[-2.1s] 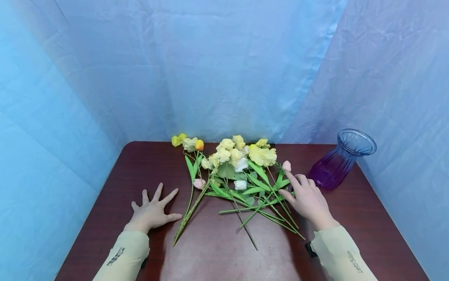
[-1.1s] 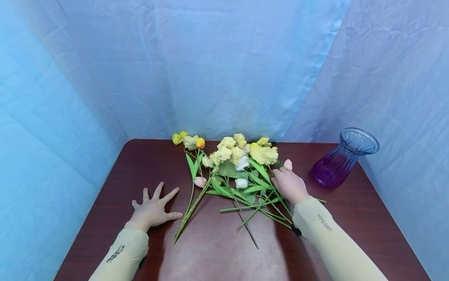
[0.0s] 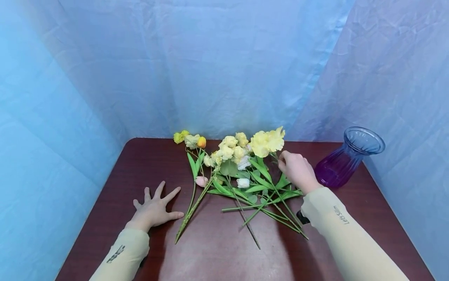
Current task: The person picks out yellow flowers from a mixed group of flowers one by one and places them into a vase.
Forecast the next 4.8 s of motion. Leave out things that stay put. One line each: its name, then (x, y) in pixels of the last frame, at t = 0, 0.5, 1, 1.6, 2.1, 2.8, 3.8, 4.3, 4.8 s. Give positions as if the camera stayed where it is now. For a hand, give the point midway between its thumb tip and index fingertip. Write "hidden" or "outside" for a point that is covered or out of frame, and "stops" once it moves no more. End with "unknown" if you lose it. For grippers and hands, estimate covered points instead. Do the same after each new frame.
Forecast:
large pale yellow ruffled flower: (269, 144) (263, 130) (269, 123) (302, 116) (332, 112) (370, 112) (365, 135) stops
right hand: (280, 162) (285, 141) (300, 125) (330, 124) (343, 124) (366, 136) (326, 146) (300, 162) (294, 174)

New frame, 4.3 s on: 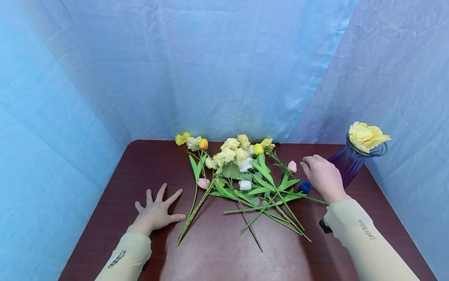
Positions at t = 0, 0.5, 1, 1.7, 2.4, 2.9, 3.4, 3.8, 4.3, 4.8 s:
yellow carnation with leafy stem: (278, 160) (278, 160) (278, 161) (278, 160) (272, 149) (264, 144) (255, 141) (259, 136) (268, 130) (299, 112)
right hand: (302, 164) (296, 176) (295, 180) (299, 178) (298, 168) (295, 158) (299, 149) (304, 141) (318, 137) (338, 132)

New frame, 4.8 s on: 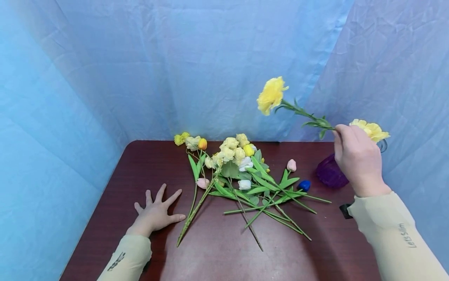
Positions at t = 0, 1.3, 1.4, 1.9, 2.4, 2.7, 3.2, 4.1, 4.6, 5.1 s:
yellow carnation with leafy stem: (297, 110) (401, 121) (406, 123) (396, 146) stops
yellow tulip: (267, 176) (267, 176) (267, 176) (267, 176) (267, 176) (267, 176) (267, 176) (265, 177) (263, 167) (261, 159)
right hand: (336, 130) (375, 154) (373, 154) (359, 155) (313, 165) (290, 179) (283, 187) (275, 189) (276, 178) (280, 166)

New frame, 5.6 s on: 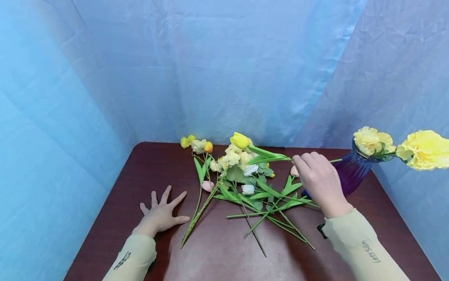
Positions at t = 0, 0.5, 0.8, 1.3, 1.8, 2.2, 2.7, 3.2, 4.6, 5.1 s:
yellow tulip: (271, 156) (288, 145) (296, 143) (324, 129) (366, 102) (379, 107) (394, 125) (401, 146) (381, 152) (381, 152)
right hand: (297, 158) (314, 150) (319, 148) (337, 140) (362, 128) (373, 131) (377, 147) (375, 157) (342, 171) (306, 174)

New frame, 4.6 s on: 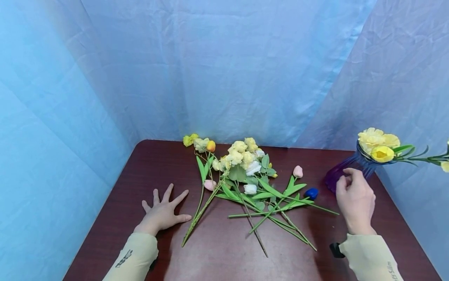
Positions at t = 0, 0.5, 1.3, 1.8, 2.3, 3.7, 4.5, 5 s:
pale yellow rose spray: (232, 166) (232, 166) (232, 166) (232, 166) (232, 166) (233, 166) (232, 155) (229, 145)
right hand: (346, 173) (309, 175) (269, 178) (252, 183) (235, 190) (210, 202) (220, 195) (228, 193)

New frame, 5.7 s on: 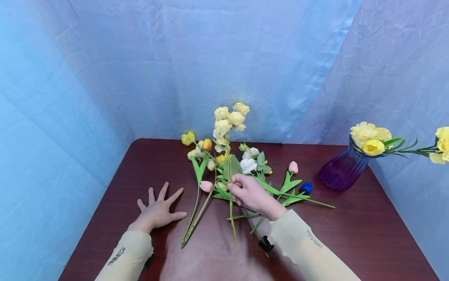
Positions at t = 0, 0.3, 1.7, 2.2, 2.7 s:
left hand: (185, 200) (189, 199) (202, 201) (207, 210) unknown

